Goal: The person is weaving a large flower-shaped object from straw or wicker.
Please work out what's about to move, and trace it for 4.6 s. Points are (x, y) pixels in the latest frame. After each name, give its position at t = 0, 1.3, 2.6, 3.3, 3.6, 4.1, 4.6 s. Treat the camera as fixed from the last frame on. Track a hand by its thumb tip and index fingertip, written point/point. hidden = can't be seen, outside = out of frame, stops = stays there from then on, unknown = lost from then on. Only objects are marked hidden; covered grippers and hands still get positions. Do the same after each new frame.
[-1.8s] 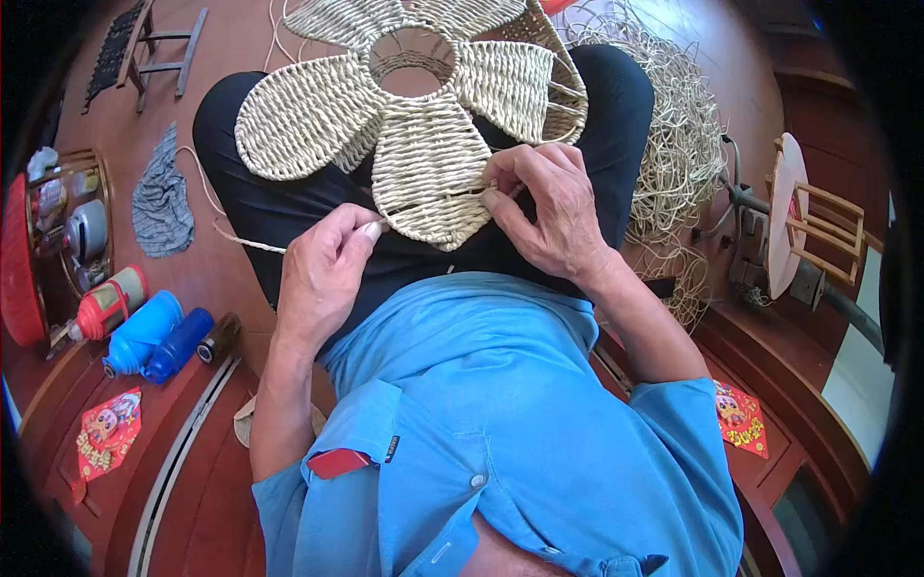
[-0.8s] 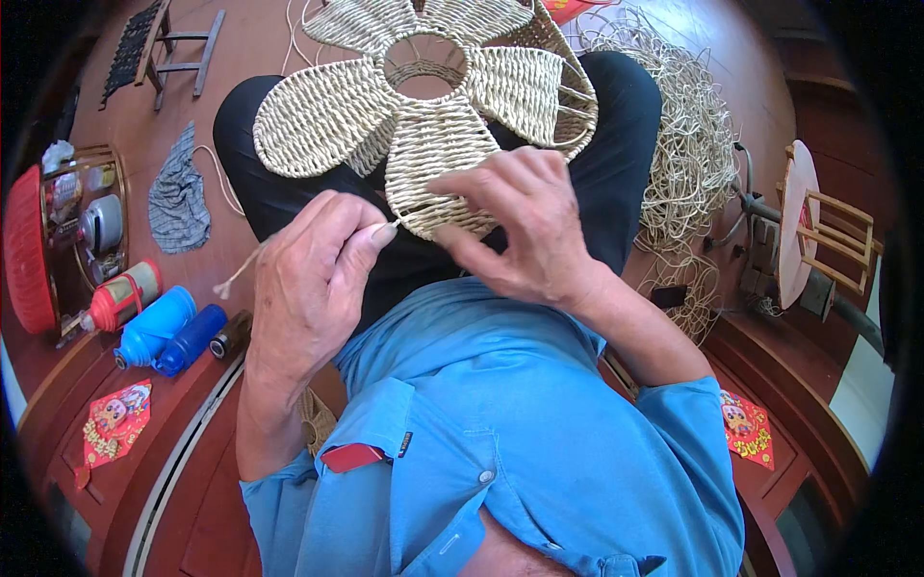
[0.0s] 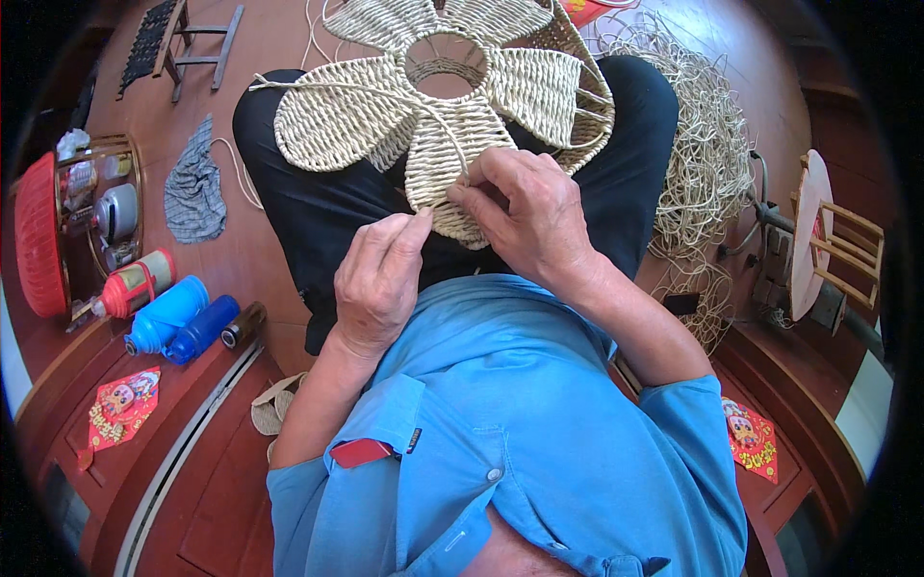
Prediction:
twisted straw strand: (387, 94) (381, 128) (246, 238) (387, 220) (416, 217) (320, 256) (323, 251)
left hand: (408, 238)/(425, 214) (436, 224)/(422, 167) (104, 252)/(123, 207) (392, 223)/(389, 214) (405, 225)/(408, 212) (412, 233)/(431, 209) (420, 224)/(428, 208)
right hand: (459, 194)/(479, 189) (465, 219)/(469, 207) (474, 232)/(466, 211) (478, 242)/(466, 217) stops

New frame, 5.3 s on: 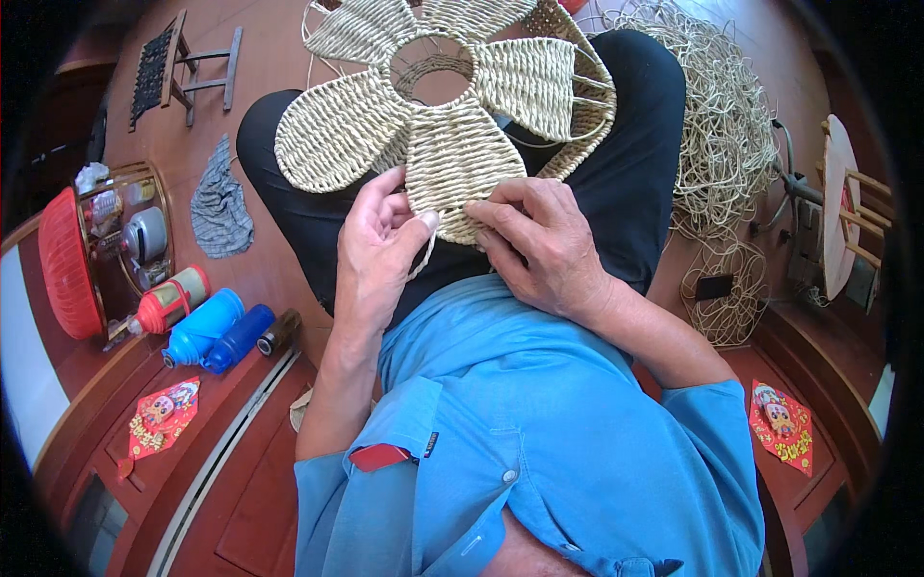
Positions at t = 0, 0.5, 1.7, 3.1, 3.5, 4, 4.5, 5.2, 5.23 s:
twisted straw strand: (424, 257) (443, 227) (410, 253) (603, 168) (624, 167) (561, 152) (552, 163) (527, 163) (526, 161)
left hand: (430, 210)/(403, 163) (445, 214)/(430, 159) (441, 211)/(458, 169) (425, 209)/(408, 190) (438, 195)/(431, 165) (342, 162)/(389, 163) (461, 202)/(469, 183) (476, 215)/(499, 193) (476, 215)/(499, 191)
right hand: (491, 239)/(477, 210) (491, 239)/(476, 214) (486, 221)/(486, 209) (681, 90)/(677, 102) (730, 102)/(714, 103) (603, 138)/(597, 119) (534, 181)/(511, 169) (523, 184)/(498, 173) (525, 184)/(496, 168)

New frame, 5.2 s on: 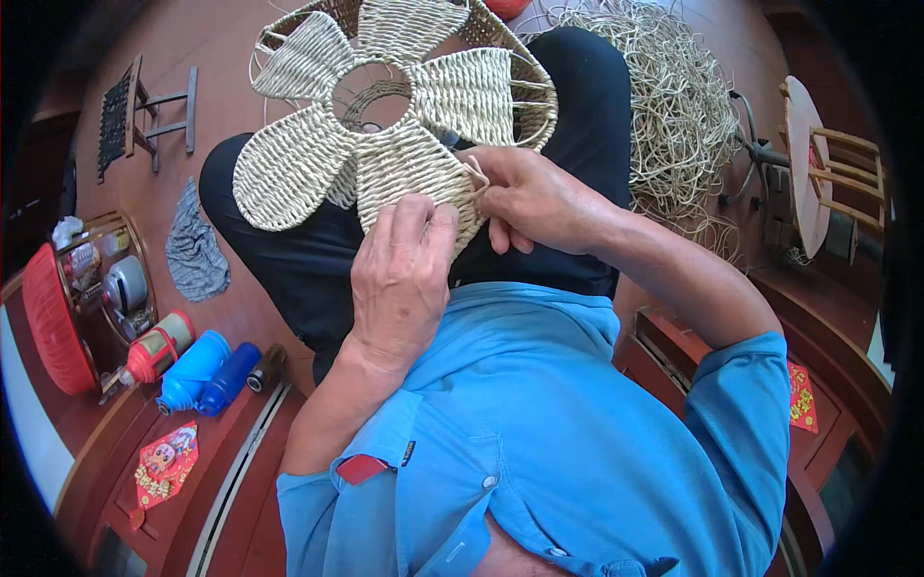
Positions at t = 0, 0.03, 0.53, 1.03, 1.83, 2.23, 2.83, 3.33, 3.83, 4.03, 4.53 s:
twisted straw strand: (479, 176) (478, 174) (453, 209) (425, 225) (499, 179) (572, 139) (587, 149) (571, 161) (548, 139) (397, 194) (382, 214)
left hand: (434, 236)/(453, 211) (434, 236)/(453, 210) (442, 219)/(443, 212) (453, 207)/(447, 197) (364, 191)/(418, 184) (293, 208)/(344, 191) (314, 225)/(352, 219) (371, 207)/(377, 204) (491, 194)/(481, 183) (440, 198)/(426, 201) (436, 225)/(423, 225)
right hand: (477, 199)/(451, 191) (478, 199)/(449, 186) (489, 203)/(445, 165) (492, 189)/(459, 156) (524, 153)/(493, 118) (639, 124)/(632, 91) (529, 186)/(522, 151) (527, 172)/(555, 163) (543, 151)/(562, 138) (561, 150)/(564, 116) (477, 200)/(463, 168)

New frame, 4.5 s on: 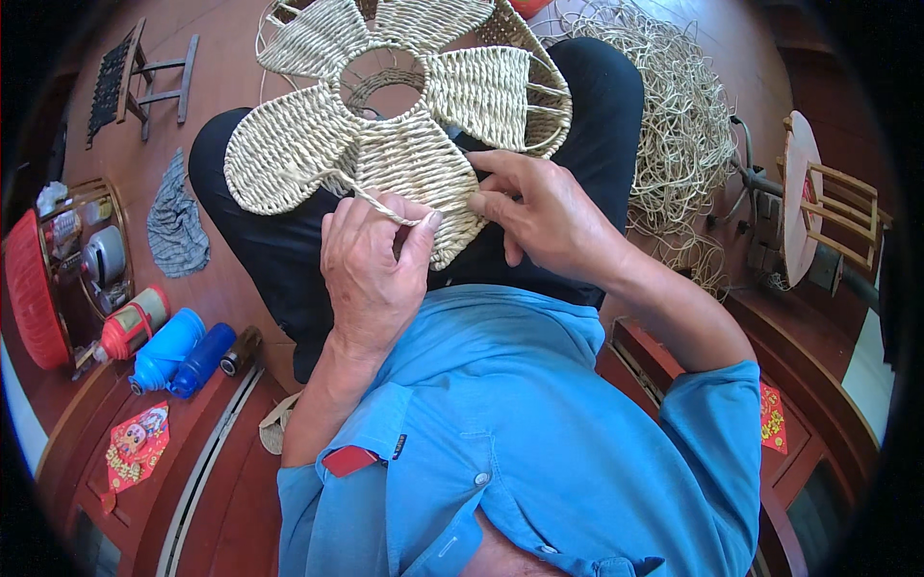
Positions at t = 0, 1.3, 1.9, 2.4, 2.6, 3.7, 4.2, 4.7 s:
twisted straw strand: (375, 203) (474, 281) (408, 154) (442, 159) (448, 145) (455, 172) (445, 196) (449, 202)
left hand: (433, 221)/(420, 221) (429, 239)/(444, 210) (436, 219)/(428, 209) (445, 215)/(436, 207) (418, 199)/(420, 175) (409, 220)/(406, 213) stops
right hand: (478, 200)/(465, 166) (467, 204)/(461, 193) (462, 203)/(453, 201) (460, 204)/(450, 204) (464, 205)/(449, 204) (454, 209)/(446, 215) (452, 209)/(440, 205) (454, 218)/(431, 198)

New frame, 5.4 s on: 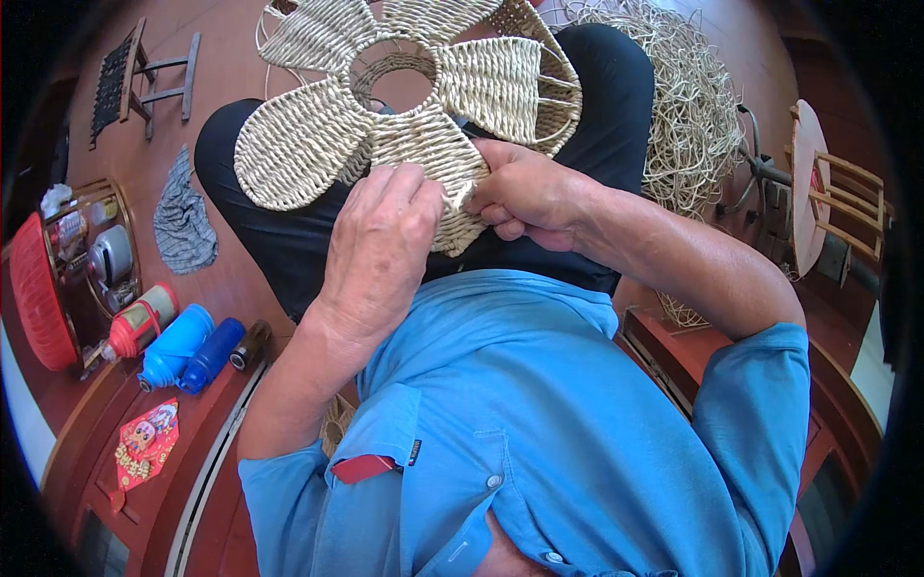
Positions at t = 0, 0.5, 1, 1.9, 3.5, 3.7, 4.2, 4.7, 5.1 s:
woven straw flower-shaped basket: (397, 102) (397, 100) (398, 101) (396, 102) (432, 66) (355, 105) (398, 101) (387, 96) (383, 102)
twisted straw strand: (456, 198) (477, 234) (482, 215) (422, 219) (412, 189) (354, 243) (361, 179) (330, 164) (304, 199)
orange-handled scissors: hidden hidden hidden hidden (370, 242) (358, 246) (316, 264) (227, 305) (353, 281)
left hand: (425, 212)/(427, 203) (408, 230)/(406, 216) (429, 214)/(415, 215) (389, 222)/(391, 197) (369, 242)/(366, 239) (338, 255)/(333, 254) (316, 317)/(317, 313) (253, 285)/(247, 312) (339, 312)/(328, 302)
right hand: (468, 201)/(440, 178) (473, 196)/(445, 182) (477, 193)/(452, 186) (483, 201)/(450, 188) (480, 195)/(481, 188) (423, 234)/(423, 219) (434, 232)/(437, 216) (391, 184)/(401, 169) (352, 201)/(358, 180)

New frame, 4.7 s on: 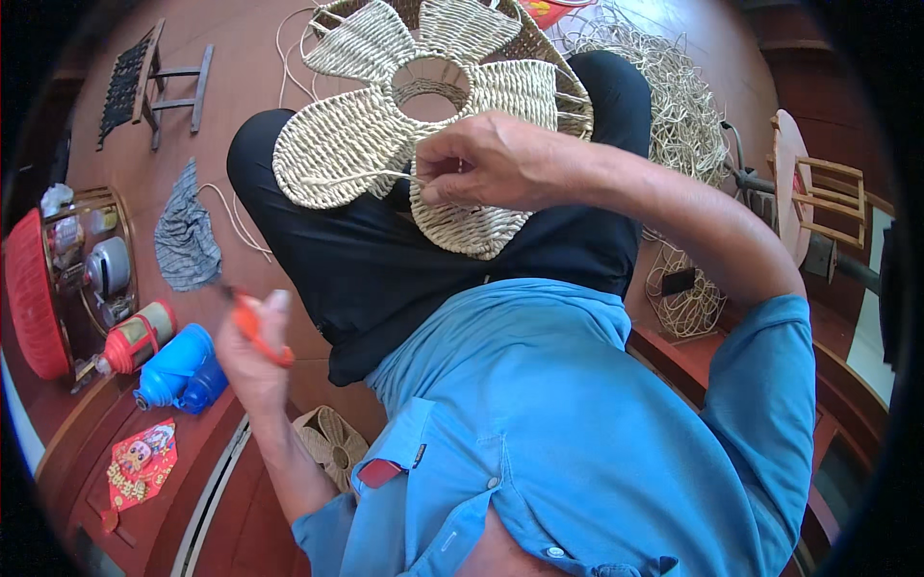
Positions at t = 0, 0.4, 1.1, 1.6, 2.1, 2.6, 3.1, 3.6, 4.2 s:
woven straw flower-shaped basket: (430, 113) (428, 117) (432, 115) (435, 115) (433, 101) (433, 101) (433, 101) (439, 111) (438, 93)
twisted straw strand: (368, 175) (343, 207) (351, 241) (358, 246) (516, 84) outside hidden hidden hidden
orange-handled scissors: (248, 317) (381, 294) (409, 271) (413, 267) (400, 264) (277, 284) hidden hidden hidden
left hand: (276, 297)/(268, 325) (366, 325)/(355, 315) (392, 297)/(381, 284) (396, 299)/(384, 276) (383, 295)/(370, 283) (279, 279)/(291, 279) (272, 242)/(277, 234) (382, 252)/(359, 210) (457, 256)/(418, 202)
right hand: (429, 196)/(435, 183) (393, 210)/(394, 192) (404, 237)/(395, 222) (404, 235)/(399, 225) (399, 206)/(397, 198) outside/(606, 2) outside (497, 256)/(472, 195) (535, 106)/(527, 66)

